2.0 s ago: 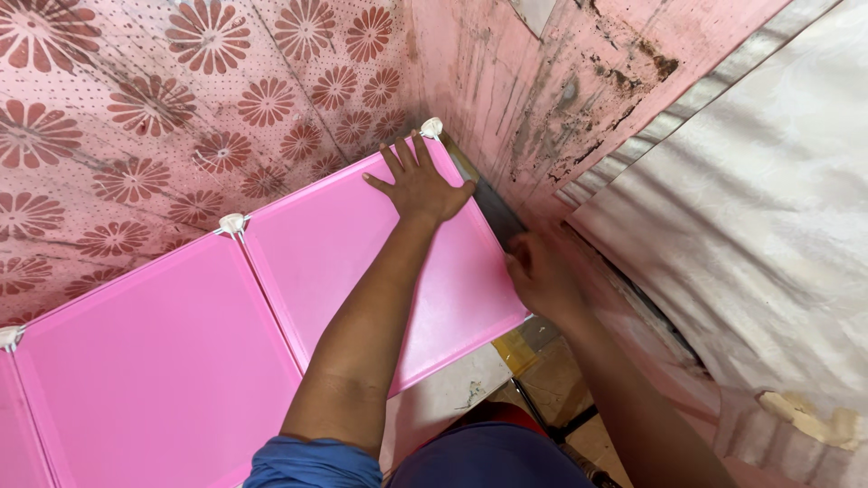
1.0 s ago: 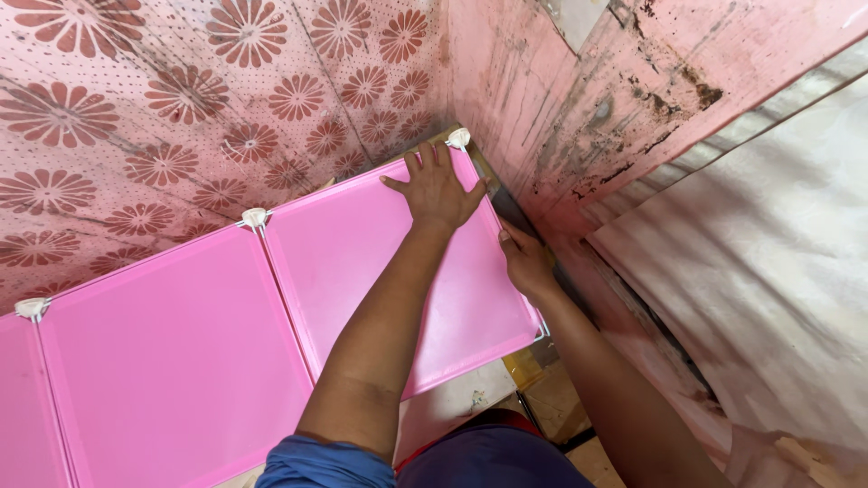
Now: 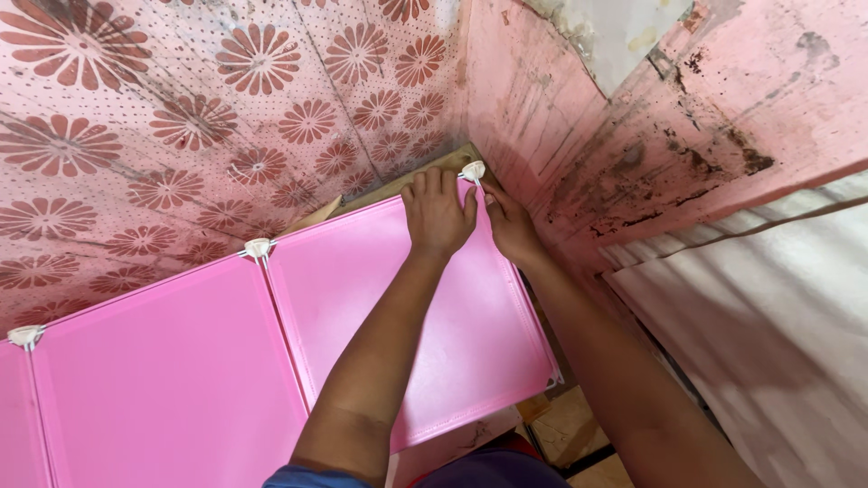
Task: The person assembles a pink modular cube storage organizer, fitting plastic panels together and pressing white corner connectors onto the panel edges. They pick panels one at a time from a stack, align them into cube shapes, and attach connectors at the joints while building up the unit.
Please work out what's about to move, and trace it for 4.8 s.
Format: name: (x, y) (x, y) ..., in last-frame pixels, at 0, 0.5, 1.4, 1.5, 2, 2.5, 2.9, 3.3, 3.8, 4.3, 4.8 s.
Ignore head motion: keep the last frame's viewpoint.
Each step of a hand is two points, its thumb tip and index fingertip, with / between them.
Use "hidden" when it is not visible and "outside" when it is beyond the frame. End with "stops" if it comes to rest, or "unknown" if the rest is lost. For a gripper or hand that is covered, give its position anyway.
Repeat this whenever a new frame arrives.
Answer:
pink square plastic panel: (418, 314) (425, 316) (407, 303) (407, 305) (403, 295) (403, 299) (404, 300) (404, 308) (423, 304) (415, 306) (428, 314)
left hand: (474, 190)/(454, 179) (469, 179)/(458, 168) (538, 393)/(546, 401) (545, 398)/(536, 385) (530, 346)/(537, 305) (524, 352)/(531, 312) (508, 361)/(510, 320) (467, 410)/(438, 343) (317, 271)/(264, 235) (310, 254)/(265, 217) (313, 258)/(272, 224)
right hand: (484, 193)/(476, 179) (482, 172)/(480, 149) (538, 379)/(545, 309) (534, 370)/(547, 302) (538, 352)/(542, 284) (529, 346)/(536, 281) (533, 371)/(531, 291) (452, 347)/(450, 291) (336, 253)/(337, 219) (324, 240)/(337, 213) (311, 234)/(334, 219)

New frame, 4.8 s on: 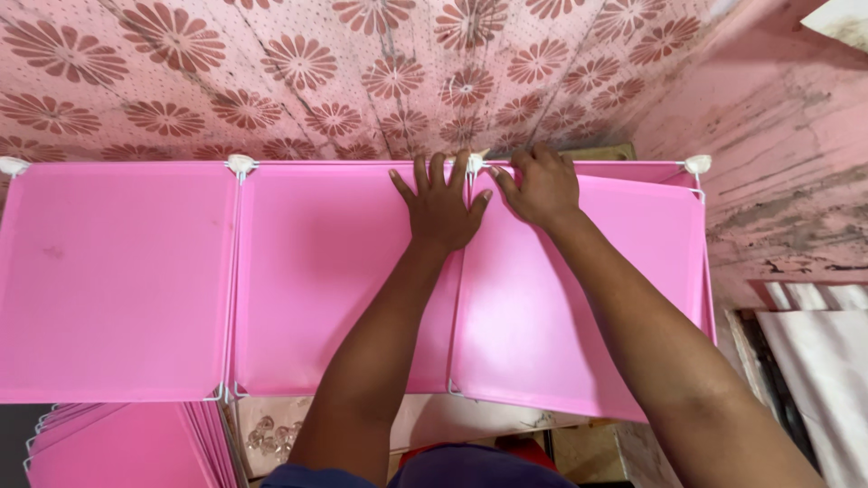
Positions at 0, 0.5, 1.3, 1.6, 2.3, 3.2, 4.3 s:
pink square plastic panel: (576, 287) (580, 290) (564, 351) (559, 373) (499, 425) outside (146, 484)
left hand: (488, 195)/(463, 150) (483, 177)/(456, 156) (494, 195)/(443, 140) (479, 252)/(459, 205) (453, 389)/(451, 375) outside outside
right hand: (495, 173)/(515, 167) (489, 167)/(510, 171) (516, 199)/(537, 234) (524, 229)/(546, 267) (493, 348)/(512, 356) (260, 439)/(257, 415) (179, 436)/(199, 388)

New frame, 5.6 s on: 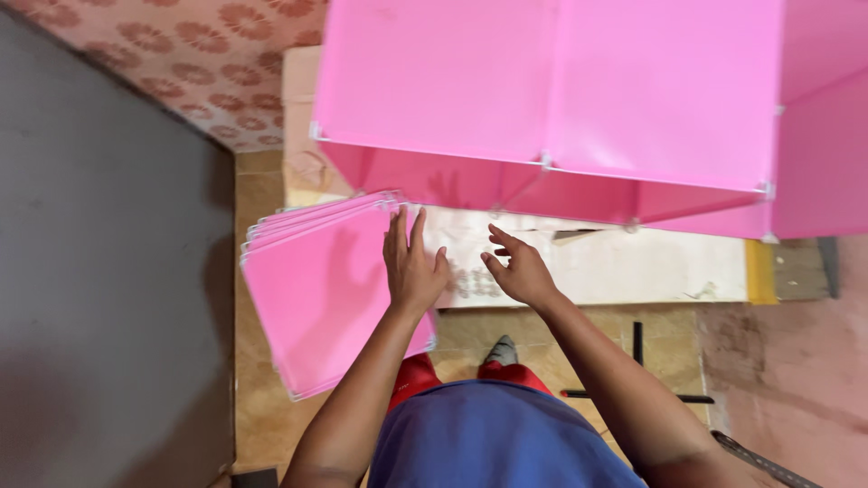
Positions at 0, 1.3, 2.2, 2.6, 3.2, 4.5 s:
left hand: (444, 250)/(422, 208) (748, 87)/(760, 43) (749, 46)/outside (759, 37)/outside (697, 106)/(689, 51) (723, 209)/(715, 211)
right hand: (482, 256)/(490, 223) (758, 94)/(769, 66) (748, 60)/(733, 57) (751, 53)/(740, 47) (735, 82)/(754, 48) (711, 165)/(729, 126)

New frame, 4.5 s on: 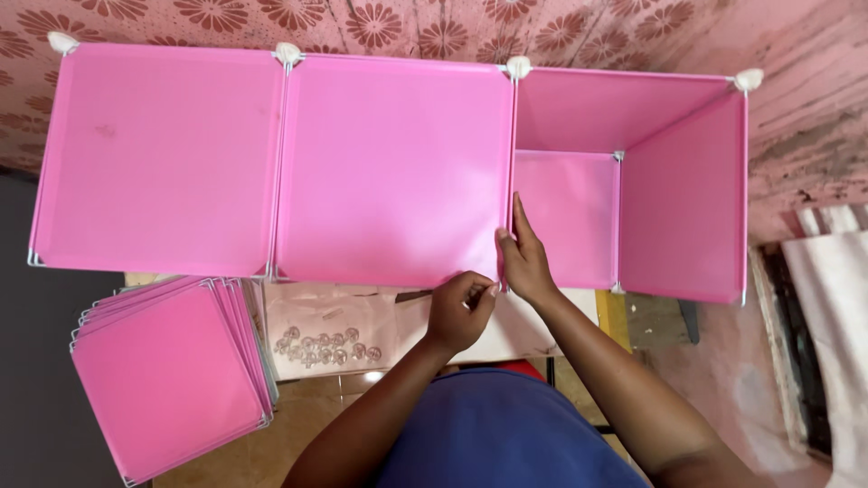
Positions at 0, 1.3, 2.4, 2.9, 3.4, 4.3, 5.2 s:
pink square plastic panel: (393, 169) (389, 181) (398, 168) (393, 167) (373, 158) (397, 169) (399, 167)
left hand: (496, 290)/(494, 291) (473, 254)/(485, 256) (334, 244)/(305, 263) (372, 259)/(338, 252) (337, 264)/(334, 248) (305, 243)/(295, 195) (312, 229)/(300, 189)
right hand: (501, 238)/(518, 196) (496, 269)/(522, 207) (395, 183)/(391, 122) (349, 125)/(356, 79) (354, 247)/(355, 251) (329, 261)/(325, 263) (331, 248)/(327, 258)

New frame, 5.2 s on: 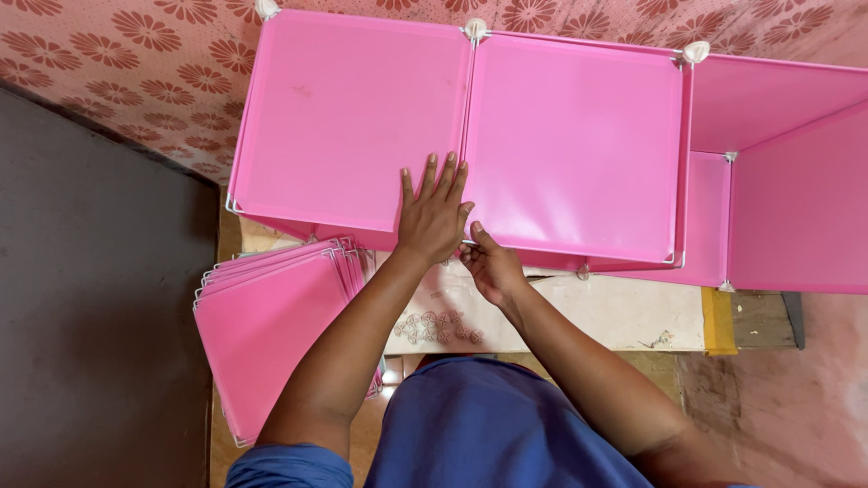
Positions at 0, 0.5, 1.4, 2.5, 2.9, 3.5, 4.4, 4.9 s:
pink square plastic panel: (574, 144) (565, 203) (490, 107) (351, 198) (264, 276) (291, 327) (274, 325) (274, 325)
left hand: (471, 201)/(462, 161) (475, 208)/(463, 167) (465, 238)/(469, 233) (351, 323)/(338, 316) (301, 388)/(297, 391) (307, 401)/(317, 406) (352, 329)/(332, 296) (456, 281)/(438, 229)
right hand: (477, 222)/(469, 232) (480, 260)/(477, 260) (549, 250)/(560, 222) (421, 287)/(418, 279) (346, 337)/(348, 323) (325, 345)/(339, 331) (373, 322)/(378, 279) (471, 267)/(486, 214)

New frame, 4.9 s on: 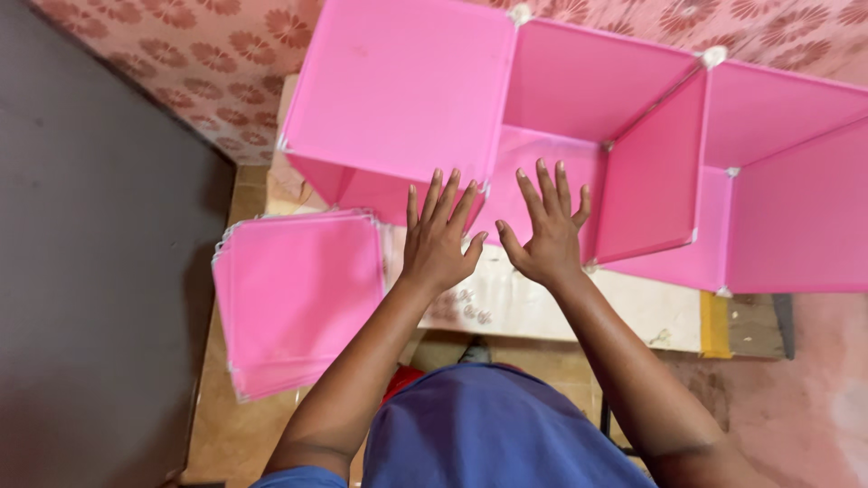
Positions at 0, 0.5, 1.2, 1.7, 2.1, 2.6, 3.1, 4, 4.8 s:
left hand: (484, 237)/(474, 185) (513, 186)/(504, 141) (508, 99)/(492, 47) (513, 79)/(499, 27) (515, 77)/(499, 26) (495, 178)/(498, 115) (467, 218)/(457, 212) (463, 162)/(471, 165) (457, 178)/(458, 179)
right hand: (499, 226)/(519, 175) (527, 170)/(549, 123) (513, 87)/(538, 48) (509, 57)/(527, 26) (513, 58)/(525, 22) (501, 115)/(523, 72) (476, 222)/(503, 149) (463, 203)/(491, 154) (472, 206)/(509, 152)

